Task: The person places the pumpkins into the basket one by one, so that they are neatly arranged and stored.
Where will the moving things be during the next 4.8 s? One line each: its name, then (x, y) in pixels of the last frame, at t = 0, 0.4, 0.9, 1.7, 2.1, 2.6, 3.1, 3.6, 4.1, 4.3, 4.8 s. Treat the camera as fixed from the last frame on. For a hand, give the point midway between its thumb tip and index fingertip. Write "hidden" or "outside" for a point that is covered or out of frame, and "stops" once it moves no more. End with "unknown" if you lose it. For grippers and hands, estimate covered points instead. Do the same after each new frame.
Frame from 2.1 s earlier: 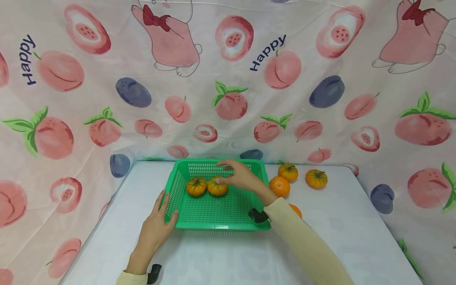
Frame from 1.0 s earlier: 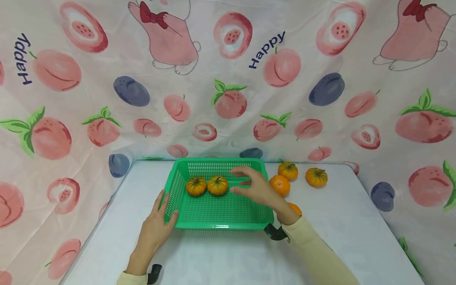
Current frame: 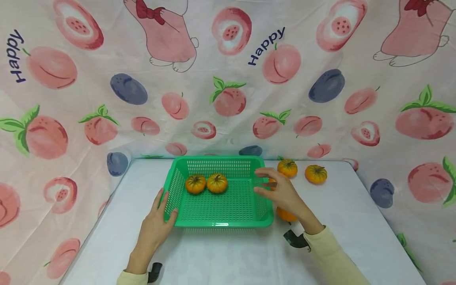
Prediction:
small orange pumpkin: (287, 212) (287, 212) (287, 212) (287, 212) (287, 212) (289, 210) (289, 210) (289, 205) (290, 199) (291, 198) (291, 194)
right hand: (255, 180) (265, 180) (277, 185) (290, 200) (290, 207) (290, 207) (290, 210) (290, 203) (291, 197) (292, 196) (293, 191)

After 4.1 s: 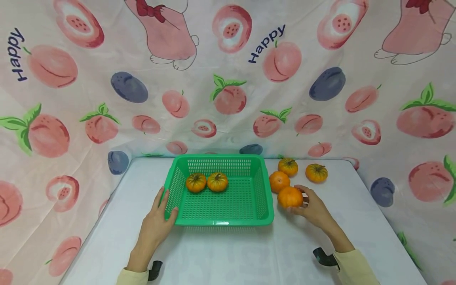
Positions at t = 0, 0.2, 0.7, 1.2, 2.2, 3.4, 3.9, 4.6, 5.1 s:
small orange pumpkin: (291, 198) (291, 196) (291, 191) (292, 187) (285, 179) (277, 175) (273, 174) (264, 173) (258, 171)
right hand: (291, 196) (292, 195) (293, 190) (291, 185) (285, 178) (277, 172) (272, 171) (263, 170) (256, 169)

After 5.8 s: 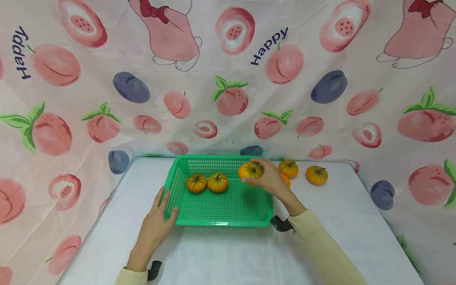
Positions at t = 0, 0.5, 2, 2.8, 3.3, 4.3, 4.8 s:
small orange pumpkin: (251, 172) (244, 171) (238, 180) (239, 183) stops
right hand: (247, 170) (240, 168) (235, 176) (235, 179) (235, 179) (236, 169) (240, 168)

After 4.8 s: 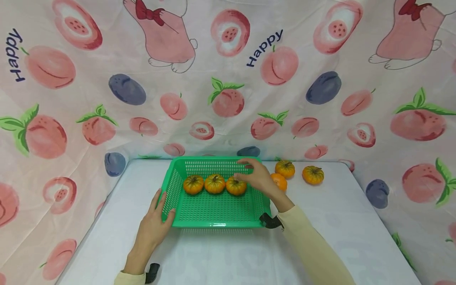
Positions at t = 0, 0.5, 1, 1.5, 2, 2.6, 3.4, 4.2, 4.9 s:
right hand: (236, 169) (245, 168) (257, 168) (272, 168) (283, 169) (292, 175) (292, 179) (283, 178) (282, 178)

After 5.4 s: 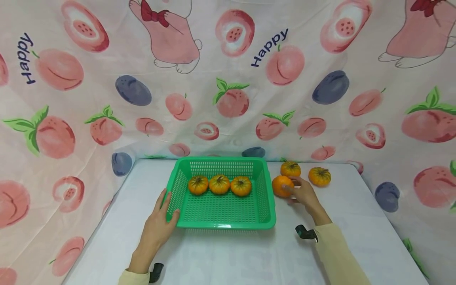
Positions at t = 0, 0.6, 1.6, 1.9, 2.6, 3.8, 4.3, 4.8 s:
small orange pumpkin: (283, 186) (284, 187) (286, 182) (285, 180) (279, 176) (256, 173) (243, 175) (235, 179)
right hand: (287, 182) (287, 183) (286, 179) (285, 177) (278, 173) (254, 172) (241, 174) (233, 178)

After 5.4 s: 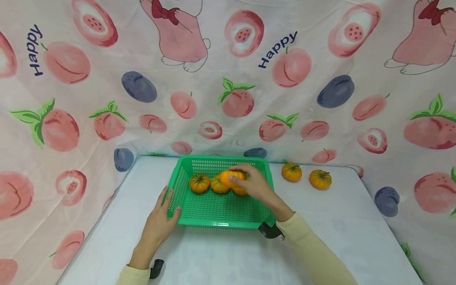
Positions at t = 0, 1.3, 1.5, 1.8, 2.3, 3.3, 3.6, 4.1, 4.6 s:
small orange pumpkin: (232, 179) (221, 184) (220, 185) (217, 186) (213, 186) (202, 187) (199, 192) (197, 200) (195, 205)
right hand: (229, 173) (218, 177) (216, 178) (213, 183) (209, 185) (199, 187) (198, 190) (196, 197) (195, 202)

